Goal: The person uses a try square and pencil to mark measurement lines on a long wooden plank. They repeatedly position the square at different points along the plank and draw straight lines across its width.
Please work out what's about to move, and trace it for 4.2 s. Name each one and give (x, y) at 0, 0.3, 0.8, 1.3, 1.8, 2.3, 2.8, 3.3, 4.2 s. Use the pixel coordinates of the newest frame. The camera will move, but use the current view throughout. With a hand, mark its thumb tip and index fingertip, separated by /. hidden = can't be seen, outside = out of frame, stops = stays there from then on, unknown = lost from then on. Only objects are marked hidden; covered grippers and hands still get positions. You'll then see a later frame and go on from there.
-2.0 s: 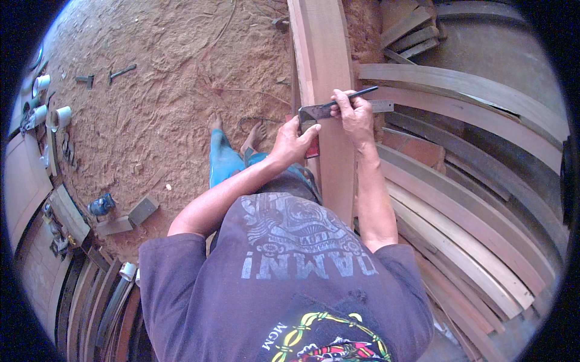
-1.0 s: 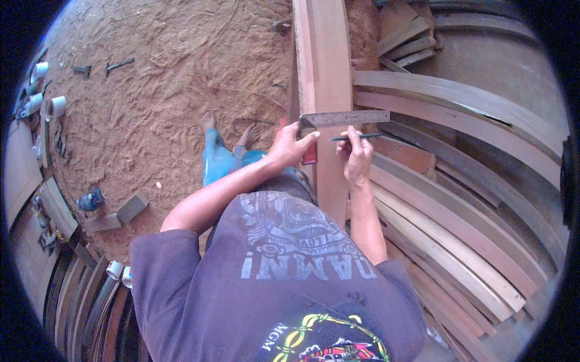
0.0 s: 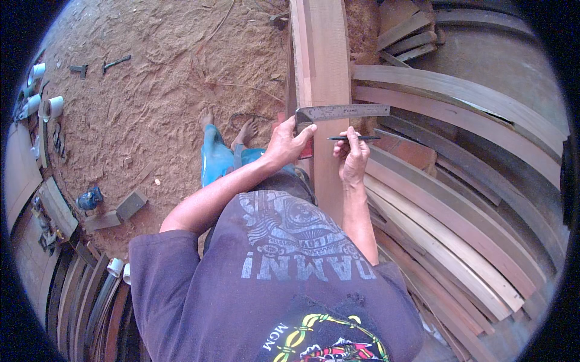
metal try square with red handle: (328, 113) (328, 113) (313, 113) (305, 114) (328, 135) (328, 136) (327, 130) (327, 132) (322, 134)
dark pencil: (354, 138) (356, 135) (341, 101) (329, 108) (354, 158) (354, 152) (354, 152) (353, 152) (353, 137)
left hand: (313, 127)/(310, 123) (313, 126)/(311, 122) (313, 127)/(310, 120) (312, 126)/(309, 121) (314, 151)/(312, 146) (316, 152)/(313, 147) (316, 144)/(313, 138) stops
right hand: (353, 129)/(343, 135) (355, 125)/(344, 132) (328, 97)/(324, 101) (321, 102)/(323, 104) (353, 149)/(344, 155) (353, 145)/(345, 150) (353, 142)/(345, 147) (353, 143)/(345, 149) (350, 128)/(341, 134)

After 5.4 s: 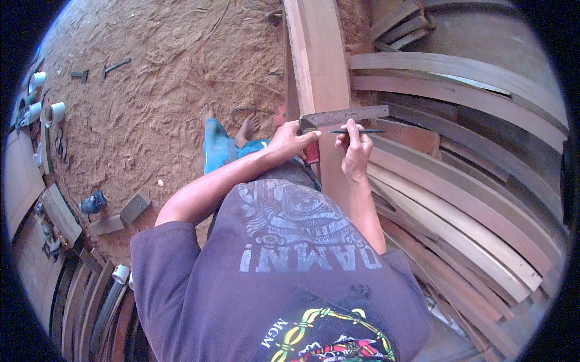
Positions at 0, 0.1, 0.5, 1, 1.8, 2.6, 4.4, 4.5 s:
metal try square with red handle: (329, 117) (329, 117) (328, 115) (328, 115) (328, 118) (354, 113) (324, 233) (324, 232)
dark pencil: (357, 132) (354, 140) (354, 137) (354, 138) (357, 137) (318, 113) (338, 250) (339, 251)
left hand: (318, 133)/(315, 130) (318, 132)/(316, 129) (317, 128)/(314, 127) (318, 128)/(314, 127) (317, 132)/(315, 129) (314, 131)/(312, 131) (310, 246)/(306, 239) (312, 247)/(308, 239)
right hand: (351, 120)/(344, 127) (351, 128)/(343, 135) (352, 127)/(344, 134) (352, 127)/(344, 135) (353, 124)/(344, 132) (313, 107)/(317, 108) (336, 244)/(343, 238) (336, 244)/(343, 238)

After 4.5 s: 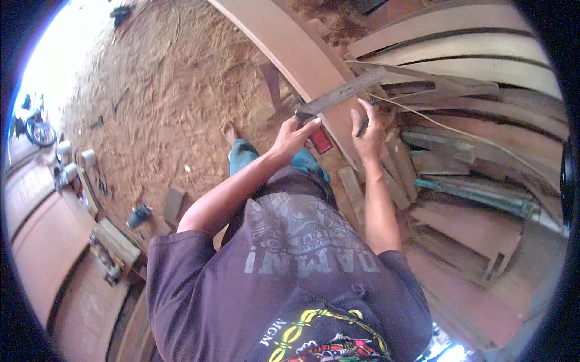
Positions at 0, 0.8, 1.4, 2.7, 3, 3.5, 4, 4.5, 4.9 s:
dark pencil: (365, 120) (373, 117) (394, 106) (347, 81) (344, 81) (340, 80) (342, 79) (348, 75) (350, 84)
left hand: (319, 123)/(316, 123) (330, 112)/(329, 114) stops
right hand: (353, 110)/(360, 100) (360, 110)/(364, 99) (382, 96)/(380, 86) (332, 78)/(331, 87) (330, 79)/(330, 88) (326, 78)/(325, 87) (328, 78)/(327, 87) (329, 79)/(332, 84) (333, 83)/(333, 91)

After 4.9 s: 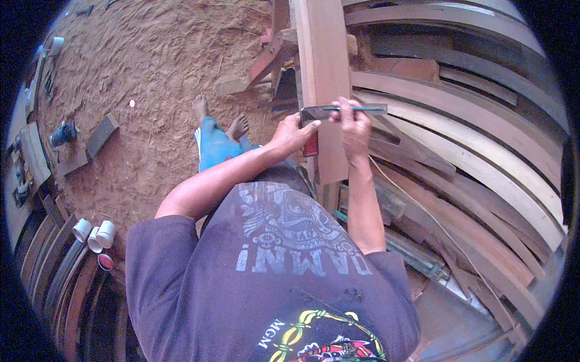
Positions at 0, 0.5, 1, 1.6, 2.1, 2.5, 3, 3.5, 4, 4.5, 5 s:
metal try square with red handle: (322, 112) (328, 115) (329, 114) (328, 115) (326, 115) (315, 115) (355, 113) (330, 142) (316, 137) (327, 146) (410, 147)
dark pencil: (354, 109) (357, 140) (356, 140) (359, 138) (361, 115) (344, 101) (327, 111) (324, 166) (273, 152) (280, 154) (298, 246)
left hand: (317, 123)/(313, 119) (317, 124)/(313, 122) (315, 125)/(312, 122) (316, 125)/(311, 125) (315, 124)/(311, 120) (315, 124)/(312, 121) (312, 125)/(303, 126) (320, 160)/(321, 148) (304, 119)/(319, 117) (278, 135)/(323, 145) (408, 133)/(408, 135)
right hand: (341, 100)/(334, 106) (356, 130)/(346, 136) (356, 130)/(346, 136) (358, 128)/(347, 133) (357, 104)/(346, 109) (330, 95)/(326, 103) (318, 105)/(318, 104) (302, 163)/(320, 154) (285, 138)/(282, 135) (297, 143)/(296, 142) (316, 236)/(319, 240)

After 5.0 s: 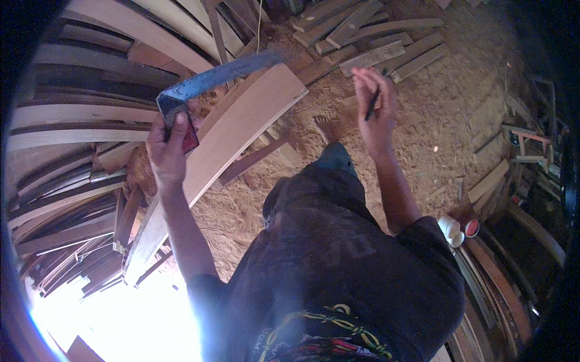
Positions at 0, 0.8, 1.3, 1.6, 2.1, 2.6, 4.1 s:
metal try square with red handle: (192, 88) (286, 94) (285, 95) (284, 94) (284, 93) (284, 93) (297, 92)
dark pencil: (374, 98) (337, 133) (335, 128) (335, 129) (336, 129) (337, 130) (299, 61)
left hand: (186, 112)/(188, 101) (261, 78)/(255, 72) (260, 81)/(253, 77) (264, 79)/(255, 76) (267, 77)/(258, 75) (267, 78)/(257, 77) (274, 78)/(266, 68)
right hand: (354, 82)/(358, 73) (322, 132)/(324, 122) (319, 128)/(320, 119) (319, 130)/(321, 121) (320, 129)/(322, 121) (321, 129)/(323, 121) (285, 64)/(286, 61)

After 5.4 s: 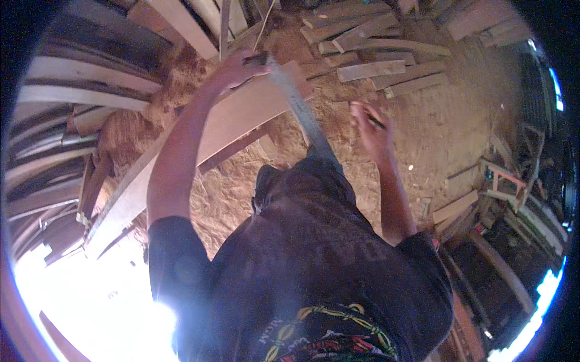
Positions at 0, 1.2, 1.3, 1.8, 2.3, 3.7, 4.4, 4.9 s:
metal try square with red handle: (292, 96) (274, 84) (273, 83) (273, 86) (272, 86) (277, 78) (333, 96) (359, 87)
dark pencil: (372, 119) (293, 123) (291, 124) (289, 126) (290, 126) (320, 103) (354, 130) (374, 140)
long wooden plank: (210, 136) (210, 136) (210, 136) (210, 136) (210, 136) (210, 136) (210, 136) (173, 179)
left hand: (269, 68)/(259, 58) (277, 132)/(273, 99) (275, 129)/(274, 99) (271, 129)/(272, 100) (272, 129)/(274, 98) (285, 130)/(283, 98) (244, 148)/(221, 109) (206, 170)/(197, 139)
right hand: (357, 107)/(353, 107) (276, 113)/(273, 116) (274, 113)/(270, 116) (273, 116)/(268, 118) (275, 116)/(270, 117) (304, 98)/(303, 94) (335, 119)/(336, 116) (360, 122)/(359, 118)

